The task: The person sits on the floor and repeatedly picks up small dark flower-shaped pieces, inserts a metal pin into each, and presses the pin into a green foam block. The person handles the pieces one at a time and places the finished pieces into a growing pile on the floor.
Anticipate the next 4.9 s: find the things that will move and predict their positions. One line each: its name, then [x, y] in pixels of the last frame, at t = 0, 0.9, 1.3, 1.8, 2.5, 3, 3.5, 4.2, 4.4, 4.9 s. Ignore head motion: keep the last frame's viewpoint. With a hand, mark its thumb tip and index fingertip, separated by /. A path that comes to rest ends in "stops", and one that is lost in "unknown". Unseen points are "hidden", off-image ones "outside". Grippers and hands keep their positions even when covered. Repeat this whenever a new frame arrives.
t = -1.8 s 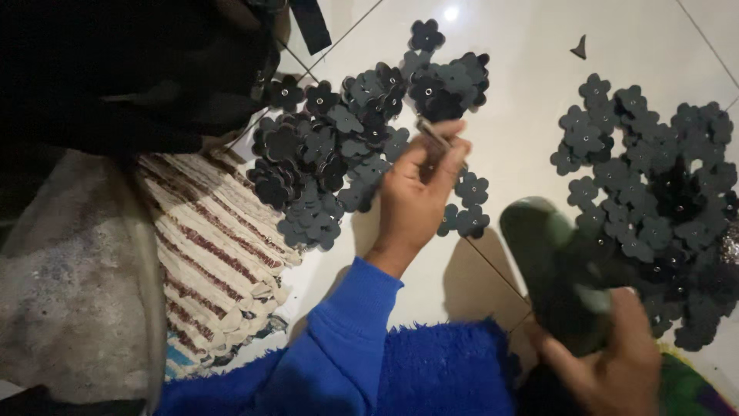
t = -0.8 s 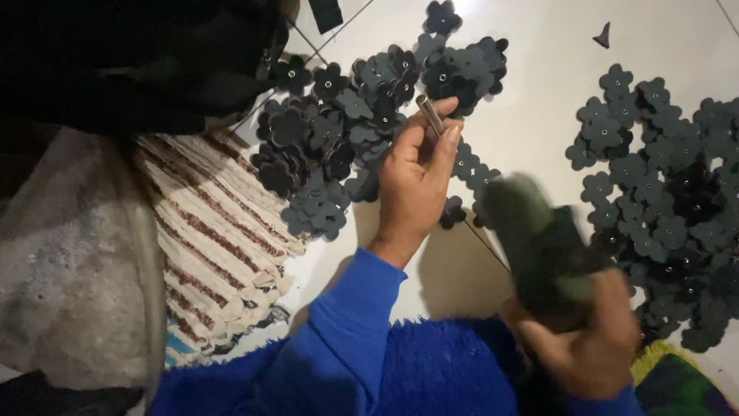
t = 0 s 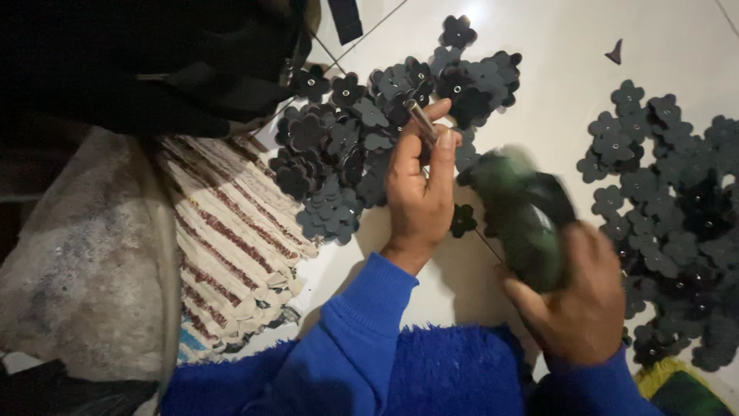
green shoe-shaped block: [522, 217] [574, 220] [587, 214] [583, 214] [581, 214] [584, 211] [585, 209] [675, 255] [584, 248] [664, 258]
metal punch rod: [421, 121] [436, 109] [489, 151] [481, 145] [469, 153] [473, 154] [481, 157] [502, 191] [499, 190] [509, 191]
dark flower piece: hidden [475, 145] [480, 151] [474, 202] stops
left hand: [447, 137]/[446, 107] [452, 132]/[456, 113] [474, 172]/[474, 143] [481, 169]/[486, 154] [490, 178]/[491, 168] [493, 180]/[493, 170] [497, 182]/[498, 175] [503, 202]/[518, 184] stops
right hand: [507, 283]/[564, 228] [544, 262]/[613, 218] [552, 253]/[619, 222] [549, 252]/[615, 220] [548, 250]/[615, 220] [548, 250]/[617, 219] [550, 248]/[614, 223] [577, 323]/[648, 276] [545, 330]/[604, 277] [542, 315]/[601, 267]

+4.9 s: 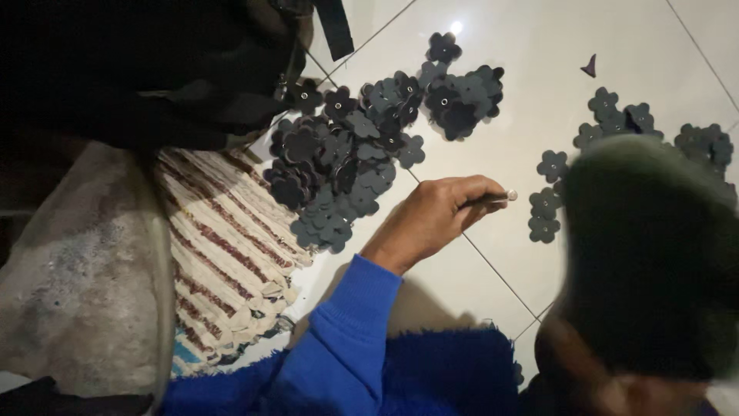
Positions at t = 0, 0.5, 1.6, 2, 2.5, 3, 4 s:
green shoe-shaped block: [644, 260] [570, 245] [592, 229] [588, 233] [586, 243] stops
metal punch rod: [497, 199] [420, 138] [445, 138] [451, 155] [261, 115] [336, 109] [416, 113]
left hand: [491, 211]/[502, 196] [452, 149]/[456, 136] [429, 147]/[433, 131] [440, 139]/[444, 109] [291, 103]/[305, 76] [349, 92]/[364, 85] [414, 131]/[409, 99]
right hand: [532, 318]/[586, 270] [534, 299]/[584, 257] [557, 269]/[602, 249] [551, 265]/[611, 237] [605, 260]/[668, 233] [462, 157]/[473, 132] [489, 166]/[502, 145]

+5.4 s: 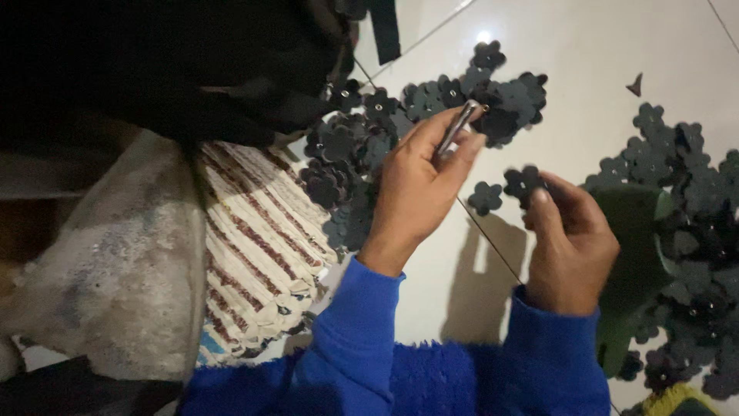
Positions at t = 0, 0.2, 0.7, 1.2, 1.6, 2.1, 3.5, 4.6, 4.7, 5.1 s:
green shoe-shaped block: [633, 260] [633, 260] [633, 260] [633, 260] [633, 260] [611, 257] [625, 261] [649, 262] [664, 269] [602, 308]
metal punch rod: [457, 128] [507, 156] [481, 151] [477, 148] [479, 151] [480, 153] [507, 188] [521, 193] [520, 191] [460, 145]
dark flower piece: [524, 185] [519, 225] [541, 222] [535, 203] stops
left hand: [473, 144]/[471, 115] [506, 180]/[529, 143] [486, 174]/[498, 154] [484, 175]/[493, 139] [489, 180]/[495, 142] [487, 180]/[495, 141] [507, 201]/[523, 177] [518, 203]/[537, 181] [512, 203]/[529, 181] [486, 170]/[485, 145]
right hand: [539, 199]/[542, 181] [535, 231]/[539, 220] [549, 223]/[565, 208] [528, 237]/[545, 224] [591, 307]/[686, 322] [554, 295]/[634, 299] [557, 313]/[652, 292] [559, 323]/[672, 254] [547, 317]/[671, 253] [567, 372]/[623, 321]

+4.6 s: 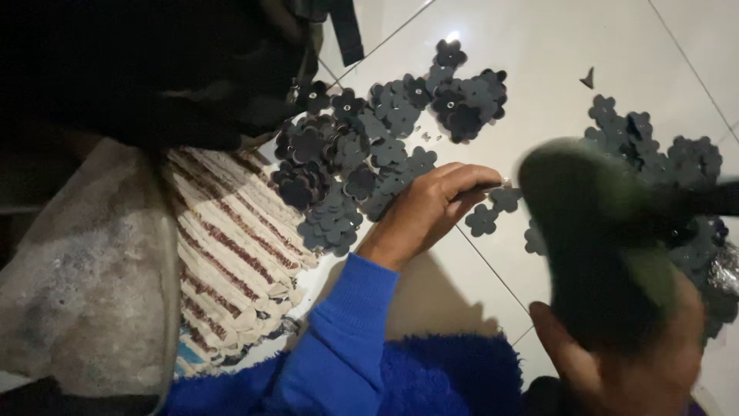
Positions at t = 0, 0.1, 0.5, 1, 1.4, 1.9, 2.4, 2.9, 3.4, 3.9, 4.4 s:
green shoe-shaped block: [600, 245] [613, 250] [570, 293] [530, 303] [529, 304] [529, 302] [618, 316] [645, 316] [586, 290] [576, 280] [565, 276]
metal punch rod: [491, 187] [490, 185] [431, 144] [475, 191] [475, 193] [481, 198] [499, 219] [510, 226] [505, 222] [456, 152] [461, 164]
left hand: [488, 197]/[505, 175] [483, 197]/[498, 176] [457, 167]/[454, 142] [484, 213]/[490, 196] [483, 215]/[490, 199] [483, 222]/[493, 204] [502, 231]/[519, 212] [501, 238]/[526, 224] [500, 233]/[521, 217] [465, 175]/[467, 153] [453, 184]/[450, 163]
right hand: [532, 310]/[629, 238] [520, 305]/[628, 237] [544, 357]/[594, 305] [500, 356]/[562, 316] [497, 354]/[561, 317] [496, 353]/[561, 317] [536, 373]/[609, 331] [526, 367]/[570, 328] [521, 358]/[605, 301] [536, 331]/[582, 295] [525, 322]/[572, 289]

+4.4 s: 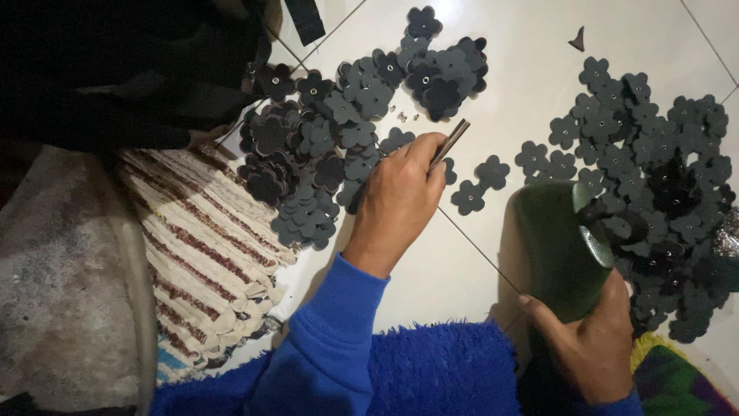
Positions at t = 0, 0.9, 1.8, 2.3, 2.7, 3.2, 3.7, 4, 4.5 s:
green shoe-shaped block: [563, 254] [493, 246] [521, 258] [572, 239] [523, 238] [527, 239] [528, 237] [527, 237] [533, 240]
metal punch rod: [450, 142] [429, 115] [454, 142] [500, 193] [461, 127] [446, 133] [454, 139] [465, 144] [494, 174]
dark flower piece: [468, 198] [443, 201] [455, 200] hidden hidden hidden hidden hidden hidden
left hand: [444, 164]/[439, 142] [438, 136]/[434, 116] [447, 163]/[443, 148] [488, 209]/[486, 196] [467, 150]/[463, 127] [467, 156]/[465, 134] [473, 159]/[470, 145] [479, 166]/[478, 149] [491, 189]/[504, 168]
right hand: [527, 301]/[574, 265] [488, 316]/[536, 242] [508, 323]/[562, 252] [546, 299]/[613, 240] [520, 303]/[567, 231] [507, 293]/[563, 234] [505, 291]/[564, 230] [502, 292]/[561, 228] [507, 293]/[557, 243]

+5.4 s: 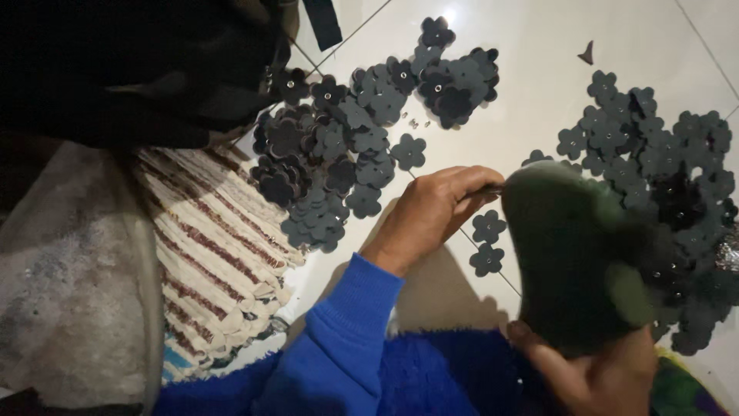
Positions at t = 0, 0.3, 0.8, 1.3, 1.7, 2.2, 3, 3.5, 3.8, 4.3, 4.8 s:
green shoe-shaped block: [572, 257] [569, 253] [530, 251] [520, 251] [514, 253] [567, 235] [588, 254] stops
metal punch rod: [487, 190] [485, 191] [407, 126] [385, 109] [371, 108] [396, 120] [421, 124] [432, 133] [432, 147] [416, 155] [413, 135]
dark flower piece: [408, 151] [408, 151] [408, 151] [408, 151] [408, 151] [408, 151] [408, 151] hidden hidden hidden [450, 159]
left hand: [493, 197]/[503, 179] [490, 200]/[503, 184] [432, 130]/[431, 124] [402, 122]/[408, 107] [383, 120]/[391, 108] [403, 141]/[391, 132] [425, 159]/[404, 136] [430, 162]/[415, 141] [429, 166]/[422, 149] [401, 166]/[402, 156] [427, 152]/[436, 149]
right hand: [524, 337]/[585, 271] [514, 329]/[584, 264] [501, 311]/[550, 269] [510, 315]/[570, 249] [501, 310]/[563, 259] [538, 279]/[611, 239] [444, 134]/[446, 119] [480, 204]/[473, 200] [443, 217]/[443, 206] [436, 195]/[435, 184] [446, 184]/[456, 174]

